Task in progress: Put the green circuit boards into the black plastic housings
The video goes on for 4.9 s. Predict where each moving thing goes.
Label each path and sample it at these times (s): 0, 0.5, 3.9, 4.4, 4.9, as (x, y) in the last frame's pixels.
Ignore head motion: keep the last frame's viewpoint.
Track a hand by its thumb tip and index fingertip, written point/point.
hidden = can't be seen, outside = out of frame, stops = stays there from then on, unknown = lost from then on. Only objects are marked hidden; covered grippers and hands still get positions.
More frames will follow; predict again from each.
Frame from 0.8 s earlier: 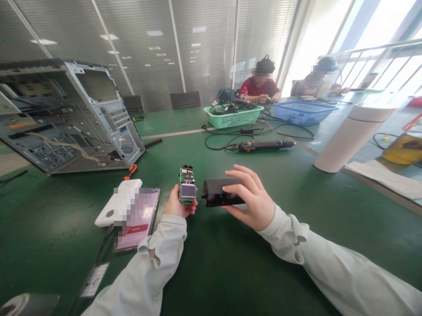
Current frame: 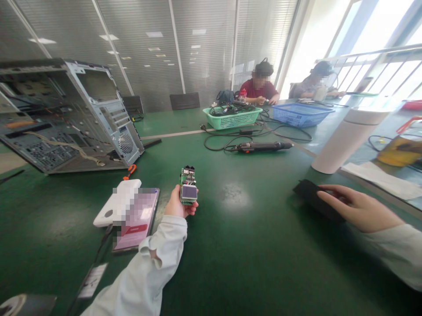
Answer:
green circuit board with small display: (189, 186) (190, 186) hidden (400, 216) (321, 200)
black plastic housing: (319, 201) (385, 214) (385, 214) (385, 214) (323, 204)
left hand: (182, 187)/(198, 186) (182, 187)/(198, 192) (203, 192)/(213, 197) (204, 192)/(213, 197) (207, 195)/(214, 196)
right hand: (318, 193)/(319, 190) (360, 209)/(387, 179) unknown

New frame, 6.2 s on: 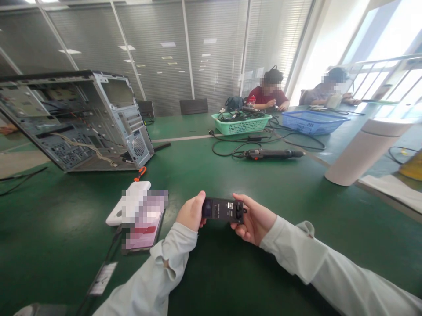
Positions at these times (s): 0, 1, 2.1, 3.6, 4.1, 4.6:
green circuit board with small display: hidden (228, 195) (221, 208) (194, 190) (196, 190) (206, 195)
black plastic housing: (223, 210) (229, 201) (237, 225) (238, 208) (316, 216) (413, 226)
left hand: (203, 191)/(207, 212) (219, 203)/(214, 194) (217, 200)/(219, 211) (185, 189)/(199, 189) (188, 188)/(200, 190) (198, 189)/(212, 196)
right hand: (232, 196)/(229, 215) (231, 198)/(234, 186) (226, 207)/(230, 207) (242, 217)/(245, 203) unknown

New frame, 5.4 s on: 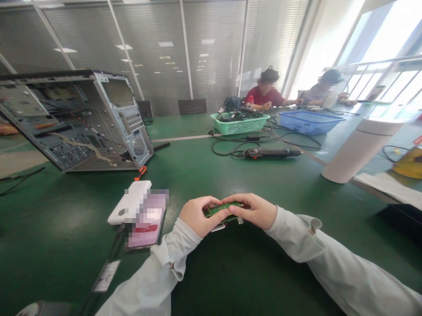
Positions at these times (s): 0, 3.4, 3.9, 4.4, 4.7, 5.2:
green circuit board with small display: (224, 212) hidden (347, 203) (213, 196) (218, 193) (221, 193)
black plastic housing: (404, 221) (404, 221) (346, 211) (213, 200) (219, 197) (226, 200)
left hand: (229, 211)/(223, 208) (205, 188)/(216, 197) (208, 191)/(217, 198) (195, 188)/(202, 186) (200, 188)/(205, 182) (207, 190)/(207, 206)

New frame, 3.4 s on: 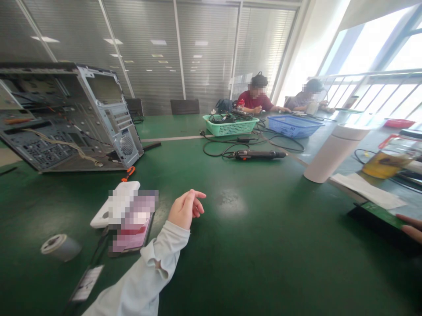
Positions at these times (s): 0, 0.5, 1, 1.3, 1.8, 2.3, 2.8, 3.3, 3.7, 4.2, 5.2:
green circuit board with small display: hidden (324, 201) (203, 197) (207, 194) (211, 194) (214, 193) (218, 193) (220, 196) hidden hidden (194, 194)
black plastic housing: (382, 227) (321, 209) (201, 201) (207, 197) (215, 199) (214, 196) (221, 195) (227, 199) (230, 205) (227, 202) (230, 186)
left hand: (195, 189)/(205, 198) (197, 192)/(206, 199) (185, 189)/(192, 186) (189, 189)/(196, 183) (197, 190)/(197, 207) (197, 188)/(199, 200) (213, 207)/(209, 201) (217, 209)/(207, 209) (219, 209)/(218, 206) (211, 206)/(214, 203) (186, 191)/(202, 196)

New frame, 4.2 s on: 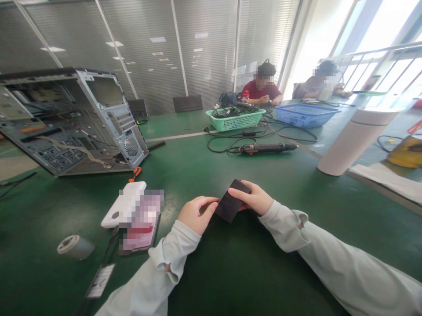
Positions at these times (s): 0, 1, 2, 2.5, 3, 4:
green circuit board with small display: hidden (199, 192) (189, 190) (195, 191) (197, 192) (220, 210)
black plastic housing: (232, 201) (235, 183) (230, 196) (313, 205) (398, 215) (398, 215)
left hand: (217, 204)/(220, 201) (191, 190)/(207, 194) (183, 189)/(198, 187) (187, 189)/(203, 188) (190, 188)/(209, 190) (228, 218)/(217, 196)
right hand: (224, 191)/(232, 191) (240, 180)/(238, 182) (245, 202)/(239, 204) unknown

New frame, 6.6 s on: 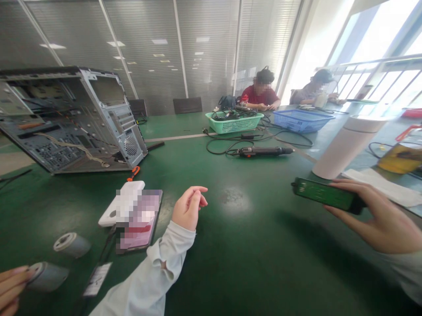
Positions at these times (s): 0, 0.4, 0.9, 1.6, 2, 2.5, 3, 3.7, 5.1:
green circuit board with small display: (324, 195) (210, 210) (217, 205) (225, 198) (226, 198) (222, 204) (215, 208) (188, 191) (206, 199)
black plastic housing: (328, 197) (212, 204) (234, 198) (228, 202) (229, 205) (231, 218) (238, 235) (238, 185) (385, 210)
left hand: (200, 190)/(207, 191) (185, 186)/(195, 184) (218, 207)/(215, 192) (221, 206)/(214, 198) (220, 205)/(212, 203) (215, 197)/(207, 204) (216, 199)/(217, 206) (182, 188)/(194, 187) (200, 193)/(211, 198)
right hand: (331, 207)/(332, 187) (221, 213)/(217, 200) (234, 186)/(232, 196) (232, 203)/(229, 189) (232, 199)/(229, 188) (229, 204)/(226, 195) (229, 212)/(223, 207) (241, 186)/(224, 195) (350, 206)/(355, 187)

